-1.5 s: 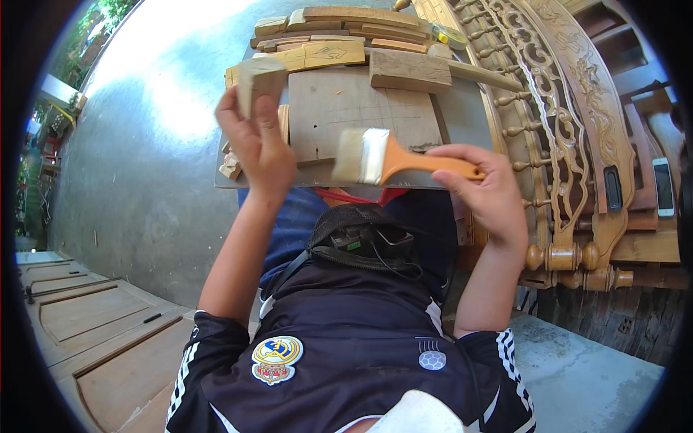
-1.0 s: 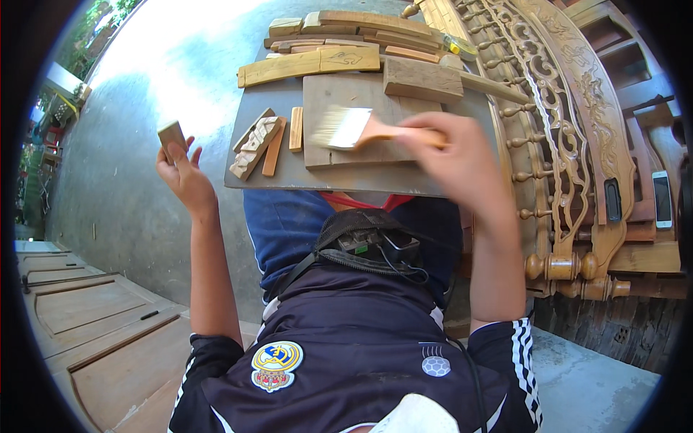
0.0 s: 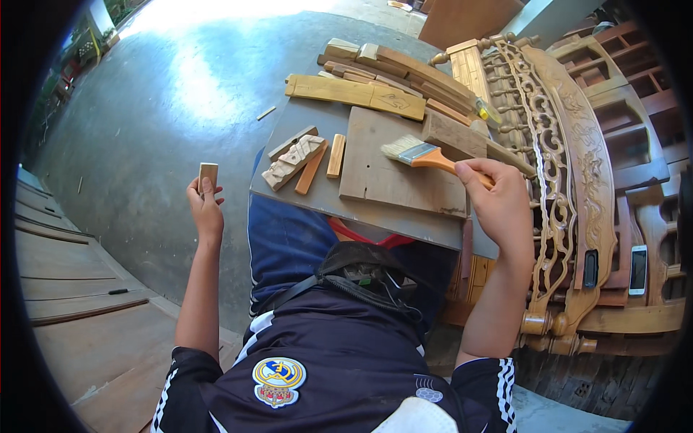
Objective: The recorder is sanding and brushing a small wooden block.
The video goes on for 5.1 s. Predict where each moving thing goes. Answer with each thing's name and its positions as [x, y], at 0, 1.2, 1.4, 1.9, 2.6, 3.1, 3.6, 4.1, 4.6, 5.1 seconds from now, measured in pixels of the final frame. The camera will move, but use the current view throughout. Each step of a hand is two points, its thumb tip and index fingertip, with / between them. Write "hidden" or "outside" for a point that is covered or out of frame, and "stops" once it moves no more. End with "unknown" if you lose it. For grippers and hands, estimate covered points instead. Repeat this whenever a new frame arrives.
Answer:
small wooden block: [208, 178] [229, 184] [226, 188] [195, 198] [363, 253] [351, 277] [357, 269] [360, 258] [361, 272] [354, 267]
orange-handled paintbrush: [429, 157] [510, 262] [536, 272] [526, 285] [509, 277] [492, 269] [460, 310] [446, 318] [460, 359] [463, 297]
left hand: [204, 178]/[203, 177] [217, 182]/[222, 181] [209, 180]/[224, 180] [174, 196]/[208, 174] [346, 266]/[364, 208] [342, 340]/[371, 228] [365, 322]/[371, 221] [362, 284]/[380, 228] [359, 315]/[365, 234] [333, 294]/[359, 234]
right hand: [457, 166]/[456, 166] [527, 284]/[531, 277] [547, 299]/[550, 293] [573, 303]/[563, 300] [493, 322]/[500, 331] [494, 298]/[494, 317] [482, 308]/[491, 328] [472, 310]/[472, 327] [493, 340]/[484, 359] [487, 312]/[486, 328]

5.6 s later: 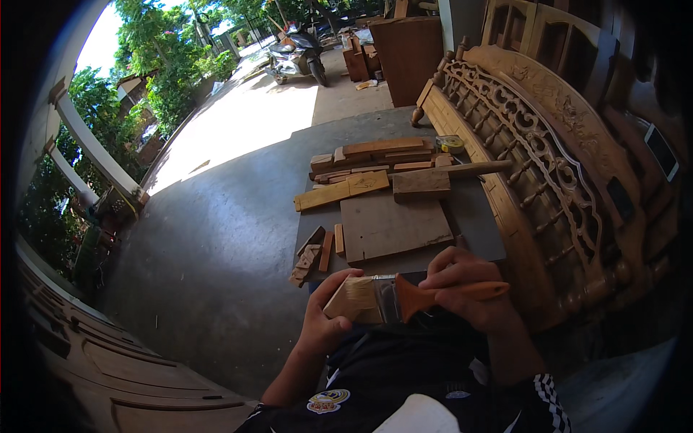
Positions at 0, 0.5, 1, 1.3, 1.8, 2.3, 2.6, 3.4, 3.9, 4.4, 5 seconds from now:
small wooden block: [343, 300] [361, 300] [363, 298] [363, 301] [367, 313] [370, 306] [376, 306] [383, 304] [379, 302] [376, 306] [356, 307]
orange-handled paintbrush: [409, 297] [434, 300] [429, 333] [427, 301] [436, 302] [427, 309] [433, 283] [422, 324] [421, 298] [442, 269] [424, 321]
left hand: [347, 328]/[358, 270] [361, 335]/[367, 274] [365, 332]/[369, 277] [362, 334]/[369, 279] [390, 354]/[380, 287] [392, 332]/[379, 288] [398, 334]/[384, 287] [389, 322]/[384, 280] [389, 323]/[384, 273] [379, 325]/[386, 276] [371, 306]/[370, 295]
right hand: [434, 303]/[428, 290] [456, 315]/[471, 310] [476, 317]/[464, 329] [474, 286]/[462, 316] [475, 281]/[470, 311] [463, 280]/[463, 307] [454, 274]/[455, 297] [447, 287]/[451, 311] [449, 273]/[444, 293] [481, 261]/[471, 285] [460, 310]/[459, 326]

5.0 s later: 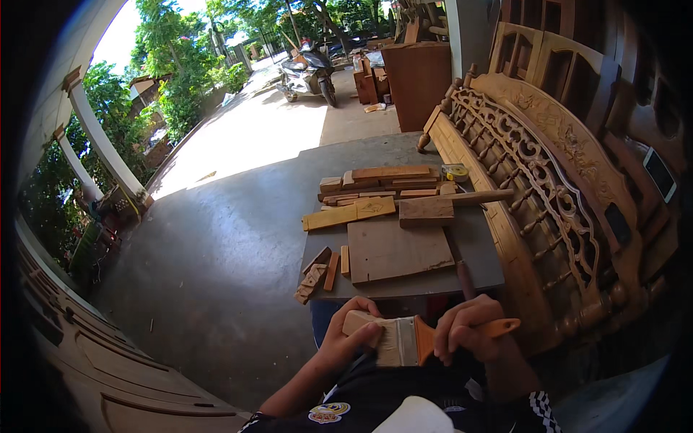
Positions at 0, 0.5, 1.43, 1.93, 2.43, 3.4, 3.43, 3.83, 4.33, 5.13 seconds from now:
small wooden block: [360, 325] [367, 320] [350, 324] [339, 298] [352, 297] [350, 295] [351, 297] [351, 299] [369, 305] [373, 311]
orange-handled paintbrush: [426, 339] [426, 339] [412, 318] [416, 315] [405, 331] [406, 337] [404, 341] [431, 286] [410, 331] [402, 336]
left hand: [375, 324]/[374, 314] [368, 318]/[379, 309] [345, 339]/[353, 304] [320, 301]/[358, 293] [327, 296]/[363, 288] [336, 302]/[362, 284] [337, 303]/[363, 284] [336, 303]/[366, 285] [344, 302]/[376, 296] [354, 314]/[380, 298]
right hand: [460, 329]/[458, 345] [462, 338]/[458, 355] [422, 328]/[426, 335] [425, 344]/[427, 340] [409, 360]/[422, 357] [414, 351]/[421, 348] [410, 363]/[418, 358] [425, 314]/[434, 314] [414, 357]/[422, 353] [410, 362]/[415, 357]

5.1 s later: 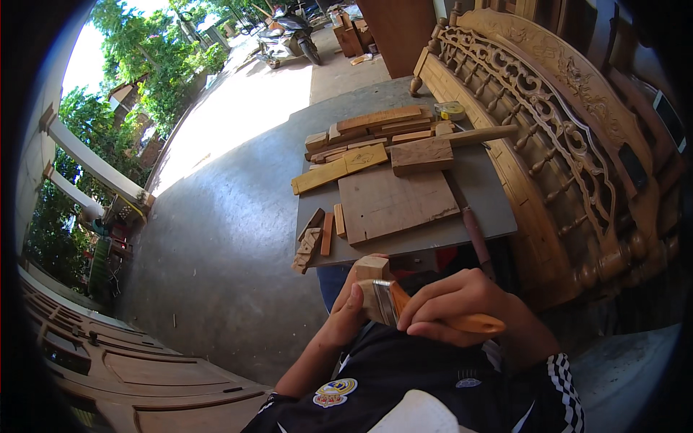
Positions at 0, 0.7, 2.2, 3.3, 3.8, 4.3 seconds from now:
small wooden block: [372, 274] [361, 280] [360, 292] [364, 273] [382, 217] [381, 195]
orange-handled paintbrush: [402, 305] [409, 326] [421, 271] [436, 239] [442, 118] [439, 121]
left hand: [350, 282]/[380, 258] [354, 283]/[371, 256] [356, 283]/[372, 267] [356, 273]/[370, 249] [387, 210]/[377, 203] [392, 191]/[379, 179]
right hand: [413, 335]/[418, 328] [424, 355]/[428, 352] [421, 311]/[426, 312] [442, 259]/[440, 257] [464, 111]/[457, 108] [495, 159]/[496, 144]

